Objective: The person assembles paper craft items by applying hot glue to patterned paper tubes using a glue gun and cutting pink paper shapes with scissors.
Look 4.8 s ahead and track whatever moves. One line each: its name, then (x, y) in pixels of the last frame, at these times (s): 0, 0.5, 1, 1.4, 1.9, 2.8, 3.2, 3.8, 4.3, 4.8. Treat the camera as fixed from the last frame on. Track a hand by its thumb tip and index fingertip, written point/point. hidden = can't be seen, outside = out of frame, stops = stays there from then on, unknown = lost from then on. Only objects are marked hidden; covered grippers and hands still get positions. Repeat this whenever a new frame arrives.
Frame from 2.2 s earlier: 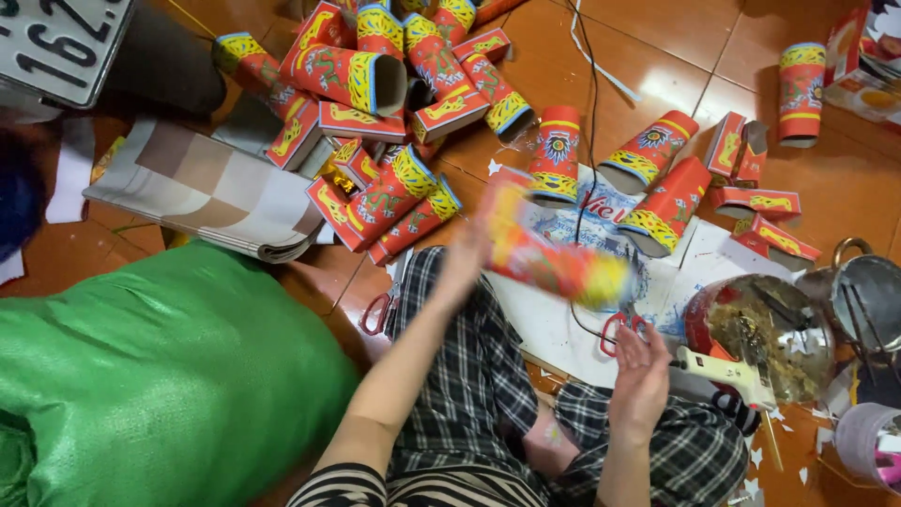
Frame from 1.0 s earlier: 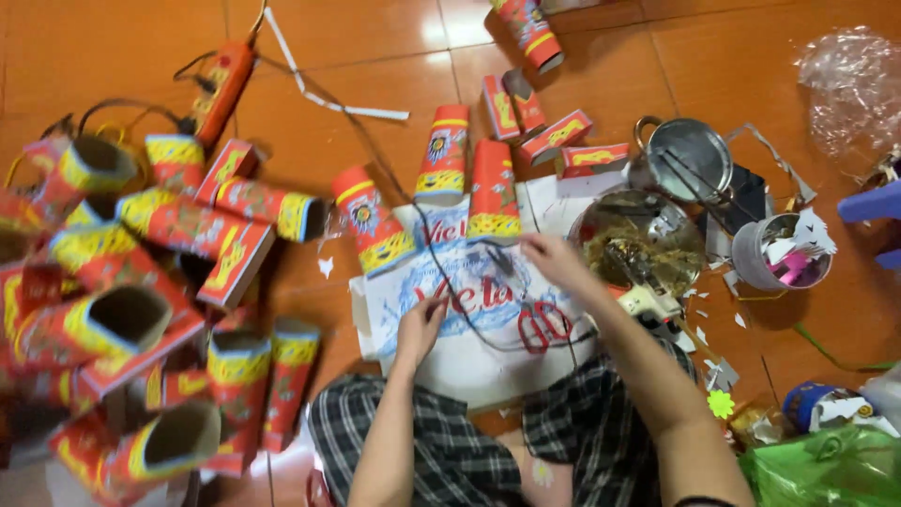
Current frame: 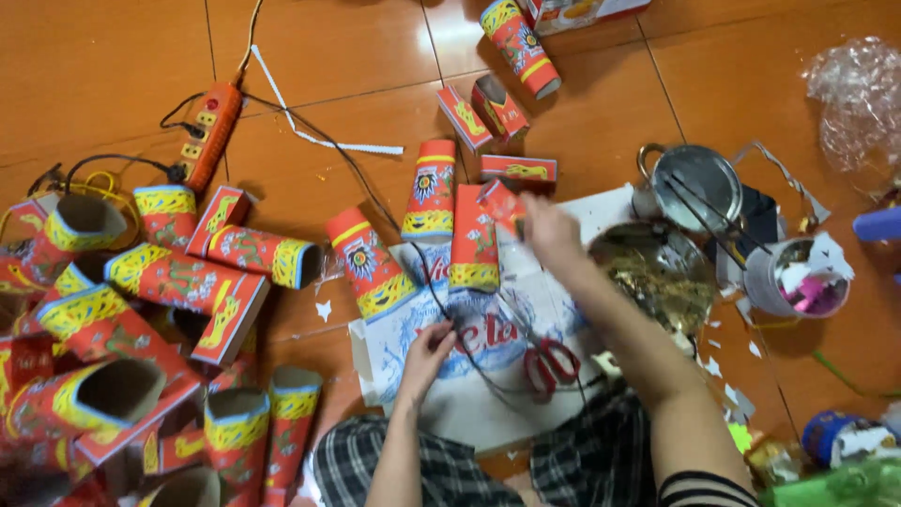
white hot glue gun: (638, 310) (638, 310) (638, 310) (663, 298) (575, 399) (512, 420) (518, 423) (502, 404) (477, 404) (659, 327)
red paper boot foot piece: (504, 207) (477, 365) (453, 371) (426, 364) (393, 345) (390, 374) (401, 365) (394, 371) (389, 360) (397, 330)
left hand: (455, 336)/(451, 326) (473, 335)/(451, 320) (435, 337)/(421, 330) (400, 333)/(393, 325) (373, 329)/(353, 321) (400, 349)/(367, 325) (418, 347)/(386, 327) (431, 340)/(400, 328) (419, 328)/(393, 330) (376, 305)/(377, 307)
right hand: (529, 217)/(520, 205) (505, 351)/(490, 323) (588, 357)/(584, 355) (619, 293)/(625, 299) (538, 432)/(539, 417) (492, 456)/(488, 469) (490, 448)/(500, 462) (496, 434)/(515, 409) (512, 430)/(500, 400) (639, 317)/(638, 320)

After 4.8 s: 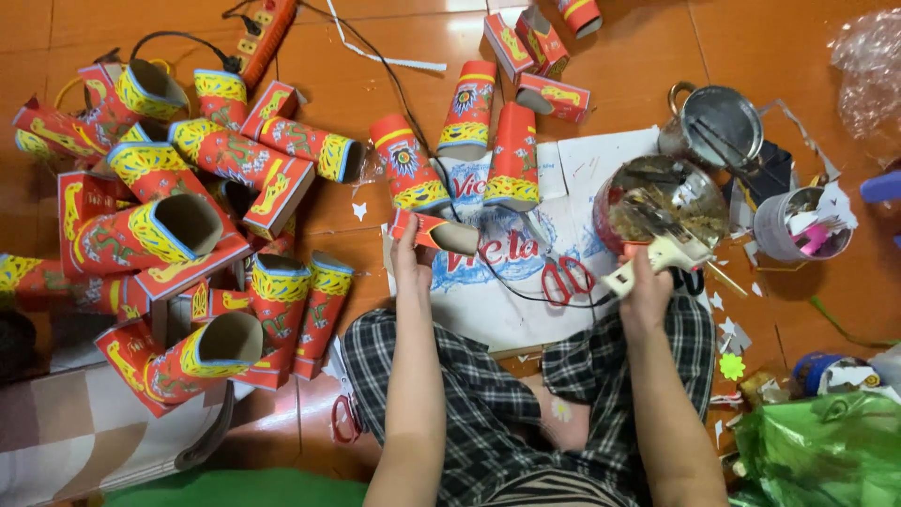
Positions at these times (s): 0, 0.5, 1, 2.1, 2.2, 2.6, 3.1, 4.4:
red paper boot foot piece: (432, 232) (469, 270) (518, 378) (475, 307) (472, 307) (497, 316) (426, 281) (457, 260)
red patterned paper tube: (408, 163) (488, 166) (559, 270) (528, 347) (525, 345) (551, 367) (523, 329) (526, 303)
left hand: (411, 216)/(409, 224) (465, 266)/(444, 242) (547, 421)/(542, 368) (512, 335)/(481, 296) (508, 337)/(479, 297) (523, 341)/(504, 303) (466, 289)/(431, 280) (447, 271)/(465, 269)
right hand: (644, 246)/(642, 253) (571, 261)/(577, 235) (559, 279)/(585, 248) (534, 381)/(533, 329) (534, 377)/(535, 328) (528, 367)/(531, 323) (610, 380)/(610, 368) (569, 276)/(559, 283)

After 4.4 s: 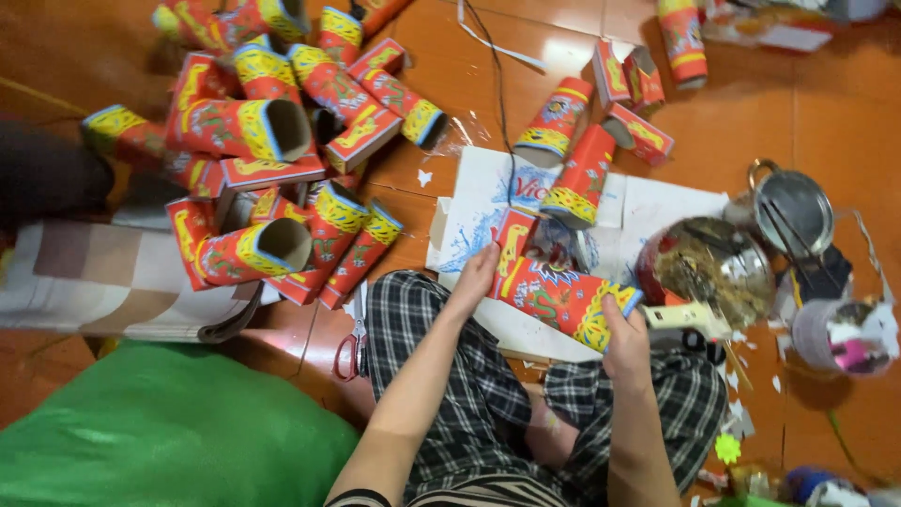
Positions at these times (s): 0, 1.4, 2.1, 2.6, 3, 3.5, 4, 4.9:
white hot glue gun: (693, 318) (693, 318) (693, 318) (693, 318) (693, 318) (700, 316) (583, 338) (567, 330)
red paper boot foot piece: (512, 246) (174, 194) stops
red patterned paper tube: (567, 300) (256, 196) stops
red paper boot foot piece: (639, 135) (639, 135) (622, 141) (590, 227) (535, 255) (501, 256) (481, 249) (474, 262)
left hand: (507, 247)/(518, 255) (443, 210)/(439, 198) (503, 245)/(498, 243) (562, 270)/(565, 222) (534, 252)/(518, 233) (484, 243)/(472, 224) (488, 260)/(465, 214) (488, 275)/(458, 217)
right hand: (612, 292)/(599, 297) (573, 282)/(568, 272) (644, 181)/(657, 141) (609, 251)/(598, 223) (651, 320)/(644, 321) (655, 299)/(659, 296) (554, 354)/(546, 336) (551, 356)/(527, 360)

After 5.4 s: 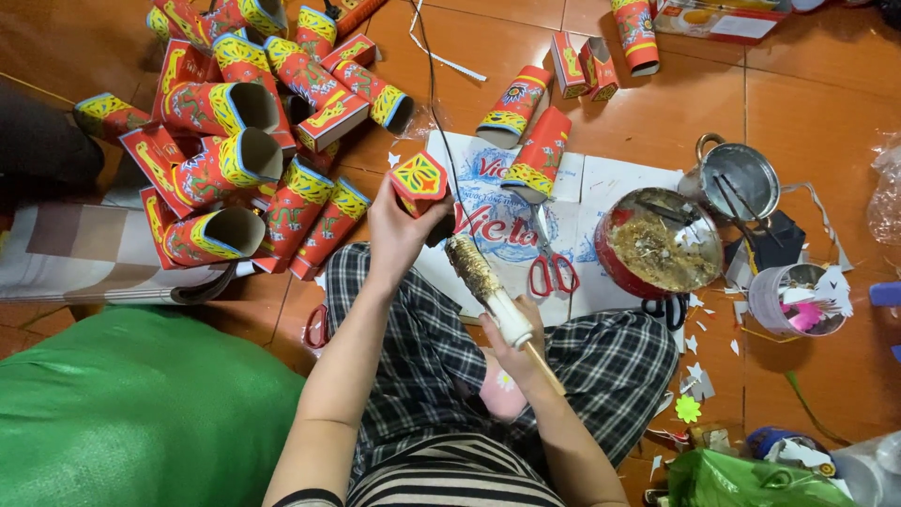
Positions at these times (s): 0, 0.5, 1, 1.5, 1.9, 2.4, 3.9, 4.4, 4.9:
white hot glue gun: (493, 293) (483, 298) (635, 282) (647, 291) stops
red paper boot foot piece: (424, 189) (425, 195) (434, 225) (459, 216) (458, 211) (483, 233) (508, 346) (465, 239) (504, 249)
red patterned paper tube: (536, 154) (536, 154) (536, 154) (536, 154) (552, 153) (553, 255) (537, 326) (536, 325) (517, 307)
left hand: (457, 206)/(419, 173) (458, 202)/(420, 183) (433, 208)/(422, 214) (465, 215)/(457, 217) (467, 215)/(461, 215) (486, 272)/(490, 242) (481, 369)/(500, 331) (488, 245)/(463, 219) (522, 274)/(500, 234)
right hand: (478, 315)/(491, 322) (473, 324)/(493, 312) (624, 276)/(620, 276) (526, 256)/(524, 255) (556, 197)/(556, 159) (584, 285)/(580, 290) (516, 367)/(516, 276) (520, 344)/(545, 288) (516, 334)/(530, 290)

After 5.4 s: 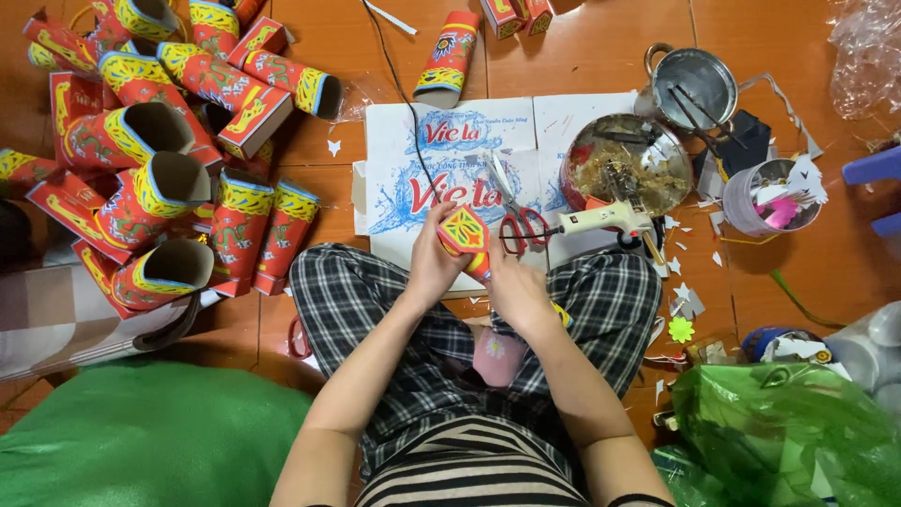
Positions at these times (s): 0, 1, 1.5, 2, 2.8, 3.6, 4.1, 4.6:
red paper boot foot piece: (462, 232) (432, 201) (443, 200) (454, 195) (77, 223) hidden hidden hidden
red patterned paper tube: (493, 275) (500, 252) (502, 252) (500, 246) (46, 136) (60, 166) stops
left hand: (476, 253)/(455, 200) (414, 211)/(421, 189) (422, 205)/(439, 195) (420, 222)/(418, 195) (68, 216)/(54, 234) (427, 214)/(424, 200) (442, 163)/(438, 157) (449, 142)/(440, 120)
right hand: (490, 283)/(496, 241) (543, 254)/(527, 244) (541, 243)/(527, 231) (557, 224)/(542, 218) (517, 243)/(507, 242) (533, 99)/(533, 97) (569, 30)/(573, 13) (548, 50)/(551, 30)

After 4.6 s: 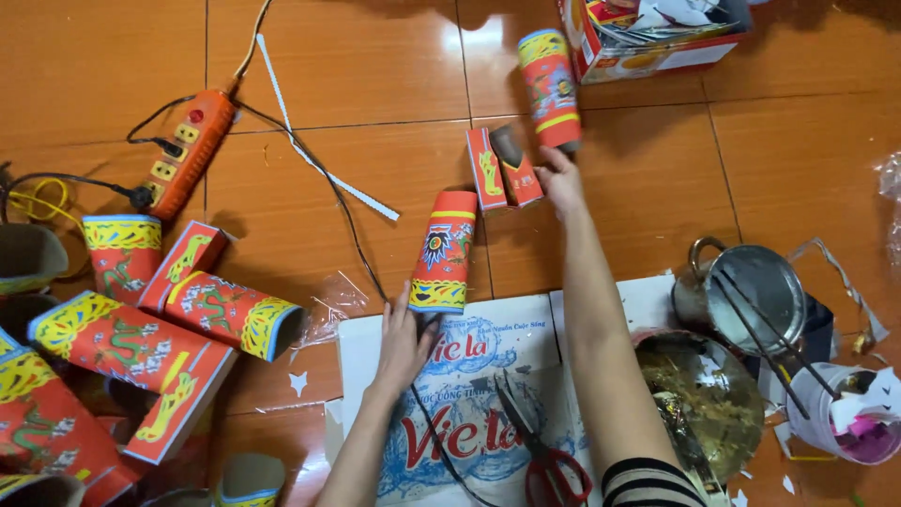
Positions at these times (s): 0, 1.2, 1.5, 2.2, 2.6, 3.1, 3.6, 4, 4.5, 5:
red patterned paper tube: (443, 253) (467, 434) stops
red patterned paper tube: (550, 90) outside outside outside stops
red paper boot foot piece: (486, 169) (486, 169) (486, 169) (479, 401) (427, 451) (358, 485) outside outside outside outside
red paper boot foot piece: (515, 165) (515, 165) (545, 349) (533, 359) stops
left hand: (434, 324)/(420, 292) (418, 495)/(368, 452) (393, 465)/(346, 437) outside/(394, 459) (419, 505)/(380, 469) outside outside outside outside outside
right hand: (542, 170)/(543, 147) outside (526, 410)/(536, 405) (511, 491)/(510, 479) (644, 495)/(638, 492) outside/(675, 493) outside outside outside outside

